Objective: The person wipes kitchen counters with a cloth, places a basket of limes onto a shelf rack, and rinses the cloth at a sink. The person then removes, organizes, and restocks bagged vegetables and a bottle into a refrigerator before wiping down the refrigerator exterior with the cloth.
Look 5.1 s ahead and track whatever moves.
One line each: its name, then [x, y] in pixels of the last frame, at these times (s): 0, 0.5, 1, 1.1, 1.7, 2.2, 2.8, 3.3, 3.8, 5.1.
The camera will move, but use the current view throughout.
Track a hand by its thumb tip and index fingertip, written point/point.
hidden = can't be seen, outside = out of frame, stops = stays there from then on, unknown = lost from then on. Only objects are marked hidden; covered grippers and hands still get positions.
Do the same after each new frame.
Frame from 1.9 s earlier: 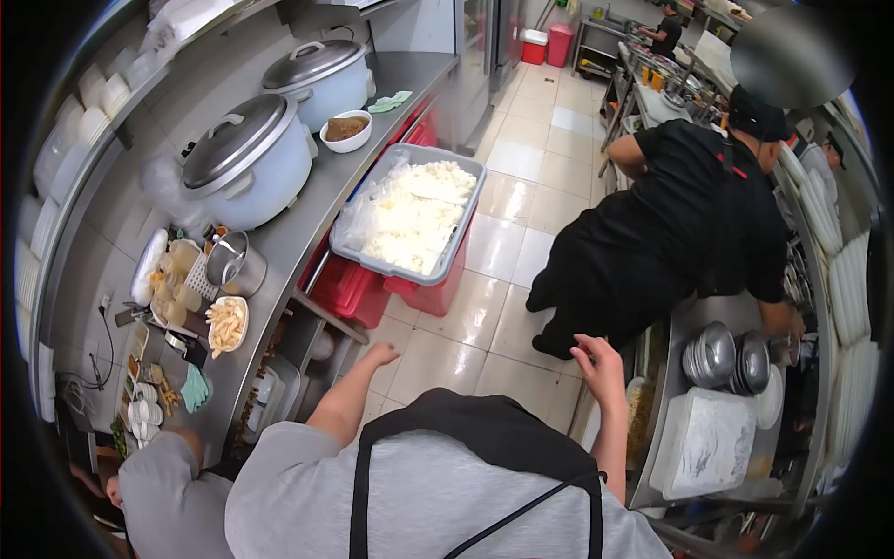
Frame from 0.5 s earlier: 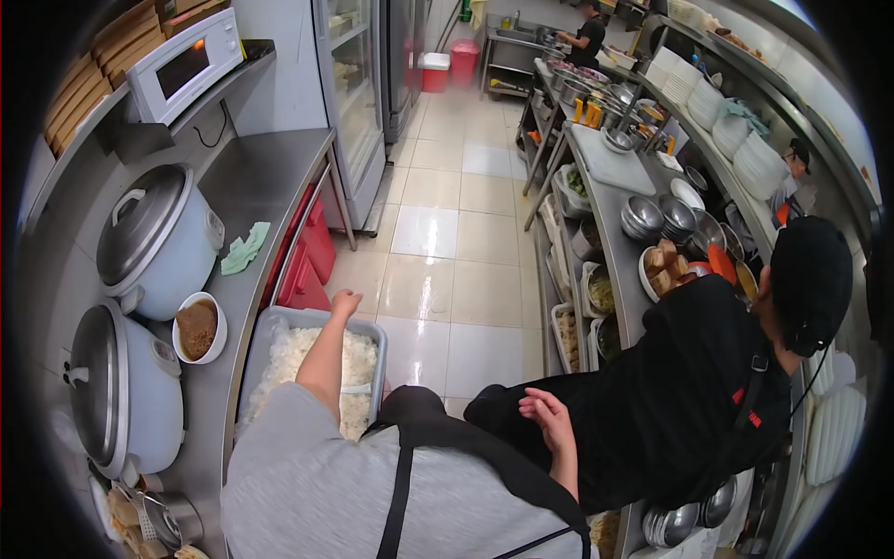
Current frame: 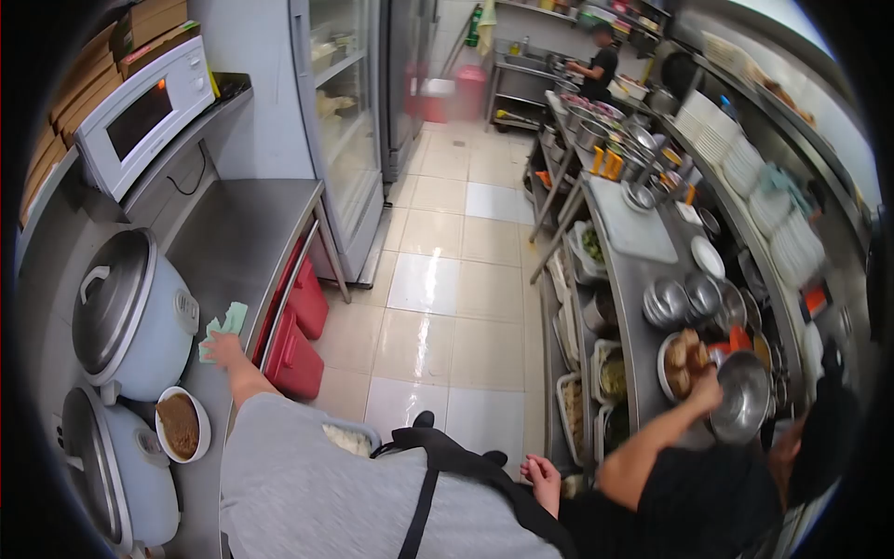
green cleaning cloth: [223, 330] [269, 265] [360, 212] [357, 204] [437, 136] [506, 96] [488, 70] [514, 63] [504, 48] [515, 58]
left hand: [225, 338]/[212, 334] [273, 273]/[267, 265] [345, 201]/[344, 204] [343, 192]/[345, 195] [435, 133]/[433, 134] [512, 107]/[512, 105] [477, 68]/[477, 68] [506, 59]/[508, 59] [504, 46]/[502, 43] [516, 56]/[516, 58]
right hand: [532, 462]/[527, 457] [502, 319]/[502, 316] [552, 239]/[552, 239] [553, 224]/[553, 225] [478, 130]/[472, 135] [510, 95]/[510, 91] [491, 67]/[488, 70] [522, 67]/[523, 67] [507, 44]/[507, 44] [519, 53]/[517, 53]

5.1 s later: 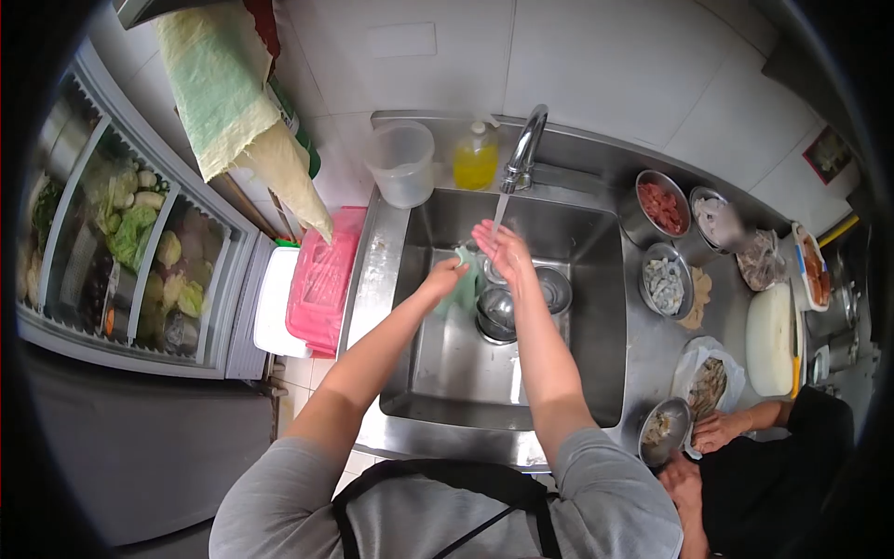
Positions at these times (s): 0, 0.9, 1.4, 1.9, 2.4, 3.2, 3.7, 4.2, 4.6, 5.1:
green cleaning cloth: [462, 282] [492, 277] [484, 268] [482, 231] [496, 275] [507, 300] [486, 262] [513, 239] [505, 240] [504, 237]
left hand: [467, 266]/[469, 272] [474, 239]/[483, 243] [486, 226]/[495, 232] [485, 220]/[488, 215] [366, 428]/[341, 401] [422, 247]/[396, 219] [500, 231]/[496, 246] [515, 210]/[517, 214] [514, 207]/[511, 212] [492, 203]/[504, 220]
right hand: [488, 230]/[482, 220] [442, 242]/[455, 255] [504, 224]/[505, 221] [493, 247]/[492, 231] [507, 273]/[510, 265] [521, 301]/[521, 292] [492, 260]/[494, 242] [497, 253]/[520, 224] [489, 248]/[499, 242] [495, 241]/[513, 220]

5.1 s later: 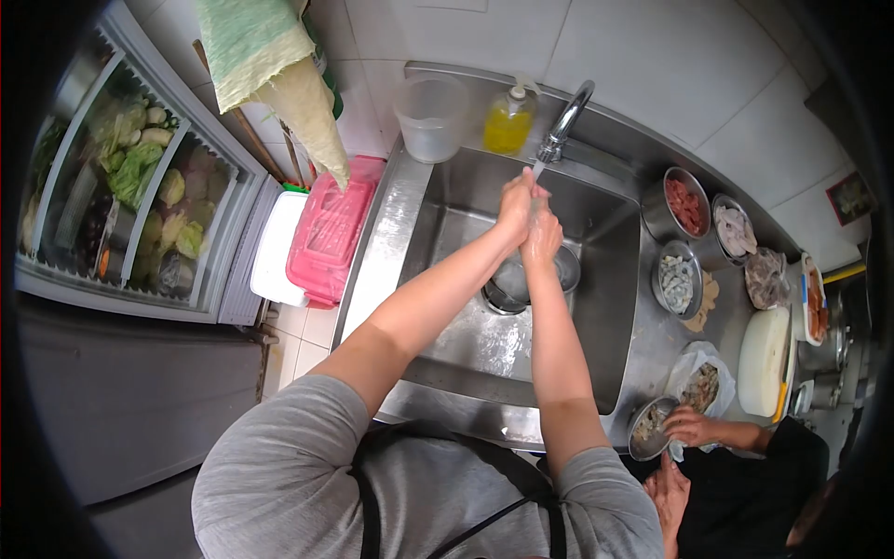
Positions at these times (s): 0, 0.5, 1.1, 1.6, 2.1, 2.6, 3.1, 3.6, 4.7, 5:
green cleaning cloth: [534, 207] [503, 215] [399, 208] [385, 229] stops
glass refrigerator door: [140, 189] [140, 189] [140, 189] [140, 189] [140, 189] [140, 189] [58, 234] [64, 215] [172, 41] hidden
left hand: [526, 170]/[536, 189] [523, 164]/[506, 189] [408, 228]/[398, 198] [437, 341]/[448, 327] [252, 347]/[257, 346] [117, 335]/[114, 326] [92, 295]/[85, 312] [86, 294]/[84, 308] [199, 447]/[200, 450] [201, 459]/[203, 462]
right hand: [522, 209]/[542, 191] [482, 221]/[487, 219] [551, 150]/[542, 147] [425, 325]/[419, 285] [236, 352]/[234, 341] [204, 337]/[203, 341] [177, 253]/[177, 260] [225, 333]/[231, 315] [219, 311]/[236, 305] [151, 325]/[155, 314]

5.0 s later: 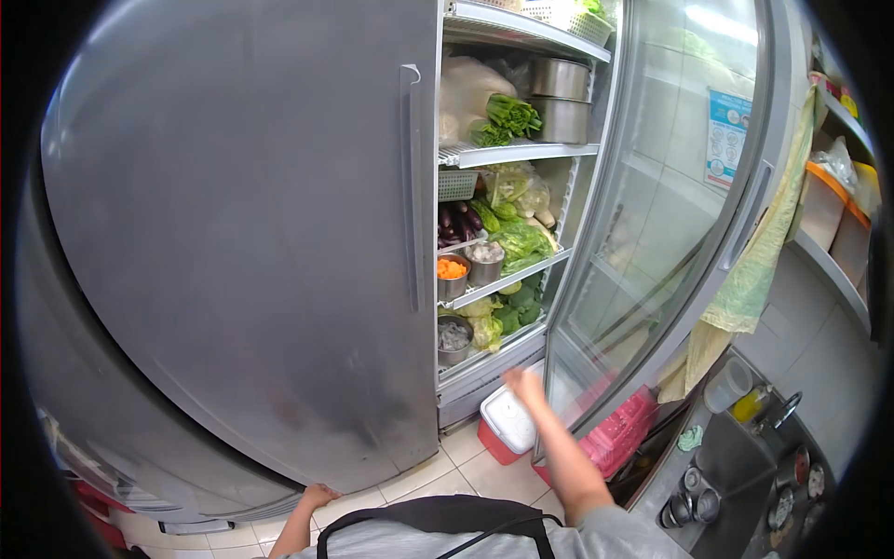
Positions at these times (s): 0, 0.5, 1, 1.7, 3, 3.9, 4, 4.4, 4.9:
white plastic basket: [573, 21] [573, 21] [565, 14] [572, 10] [781, 293] [671, 558] [669, 555] [688, 515] [681, 513]
large bag of leafy greens: hidden hidden hidden hidden hidden outside outside [691, 522] [714, 514]
black bottle with stickers: hidden hidden hidden hidden hidden [662, 535] [661, 535] [680, 482] [682, 486]
bag of green beans: hidden hidden hidden hidden hidden [725, 522] [719, 525] [731, 494] [727, 500]
bag of green beans: hidden hidden hidden hidden hidden [721, 501] [721, 503] [737, 473] [736, 474]
left hand: [342, 496]/[330, 495] [277, 483]/[271, 492] [354, 419]/[349, 429] [400, 376]/[394, 383] [481, 229]/[567, 258] [694, 483]/[695, 481] [696, 488]/[698, 486] [717, 456]/[717, 446] [715, 454]/[712, 446]
right hand: [506, 382]/[512, 377] [597, 52]/[600, 54] [571, 7]/[581, 2] outside unknown

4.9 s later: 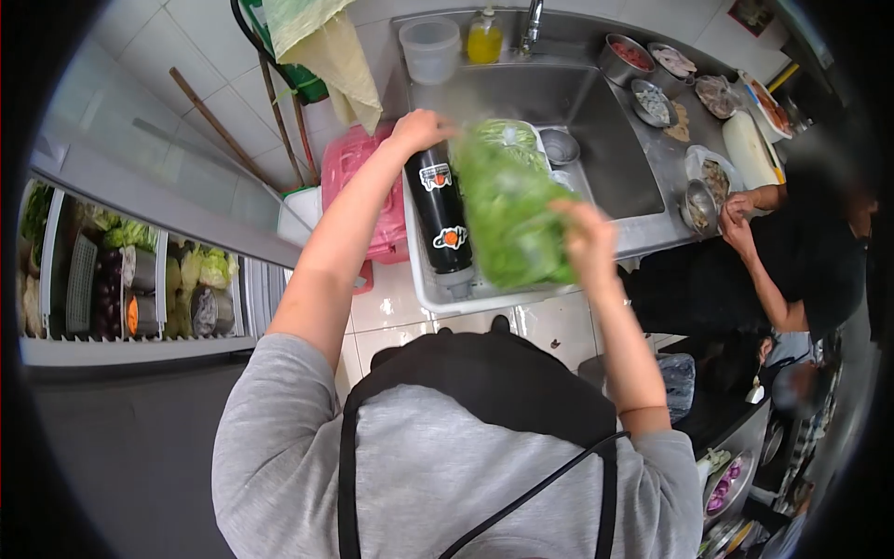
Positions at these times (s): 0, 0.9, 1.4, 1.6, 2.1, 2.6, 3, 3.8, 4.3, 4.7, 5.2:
large bag of leafy greens: [514, 217] [317, 158] [303, 230] [307, 234] [398, 231] [391, 256] [400, 264] [413, 262] [426, 244] [428, 248] [433, 258]
black bottle with stickers: [441, 210] [441, 210] [439, 209] [429, 207] [466, 215] [449, 197] [447, 196] [653, 350] [677, 502] outside [736, 515]
bag of green beans: [523, 175] [519, 203] stops
left hand: [457, 133]/[449, 126] [267, 165]/[283, 136] [253, 254]/[254, 219] [261, 255]/[260, 219] [360, 239]/[366, 198] [347, 266]/[351, 227] [360, 273]/[364, 222] [379, 245]/[394, 201] [399, 232]/[413, 194] [411, 243]/[418, 197] [416, 257]/[423, 212]
right hand: [565, 225]/[556, 207] [467, 122]/[470, 89] [436, 254]/[465, 196] [437, 252]/[456, 193] [475, 260]/[488, 216] [469, 248]/[473, 188] [473, 250]/[474, 191] [642, 378]/[646, 353] [666, 510]/[663, 500] outside/[706, 554] [730, 525]/[744, 504]

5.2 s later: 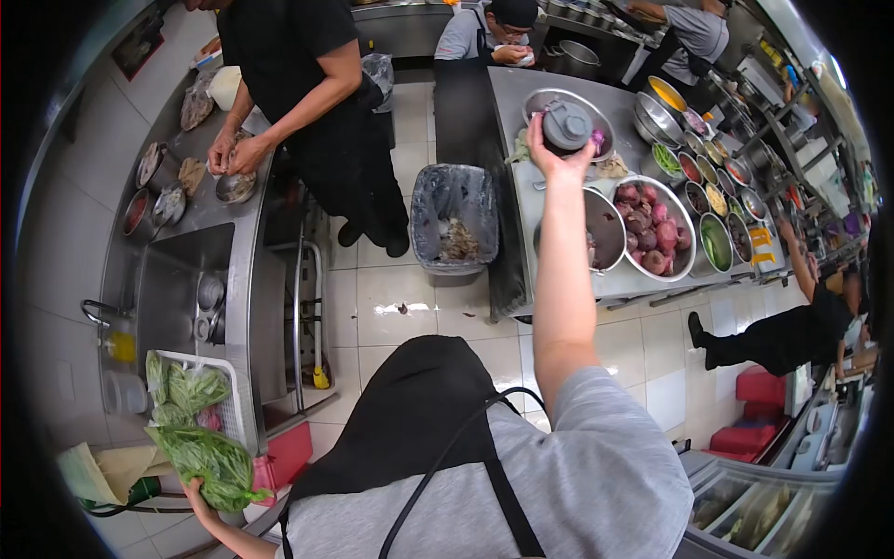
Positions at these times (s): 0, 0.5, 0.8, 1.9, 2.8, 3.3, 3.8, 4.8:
large bag of leafy greens: [210, 465] [207, 461] [213, 460] [206, 500] [240, 486] stops
black bottle with stickers: [566, 129] [578, 111] [601, 110] hidden hidden hidden hidden hidden
bag of green beans: [203, 387] [203, 387] [203, 387] [190, 406] [209, 438] [202, 443] stops
bag of green beans: [158, 377] [158, 377] [158, 377] [158, 377] [147, 398] [144, 388] stops
bag of green beans: [175, 390] [175, 390] [175, 390] [175, 390] [175, 390] [175, 390] [172, 400] [195, 415]
left hand: [199, 480]/[184, 462] [198, 478]/[185, 460] [197, 478]/[185, 460] [206, 524]/[186, 495] [241, 498]/[222, 471] [245, 500]/[222, 467] [243, 501]/[226, 476] [245, 502]/[225, 477]
right hand: [588, 134]/[557, 115] [598, 136]/[580, 118] [611, 132]/[599, 116] [207, 410]/[185, 410] [138, 403]/[134, 402] [218, 449]/[205, 451] [183, 392]/[169, 392] [157, 397]/[146, 383]

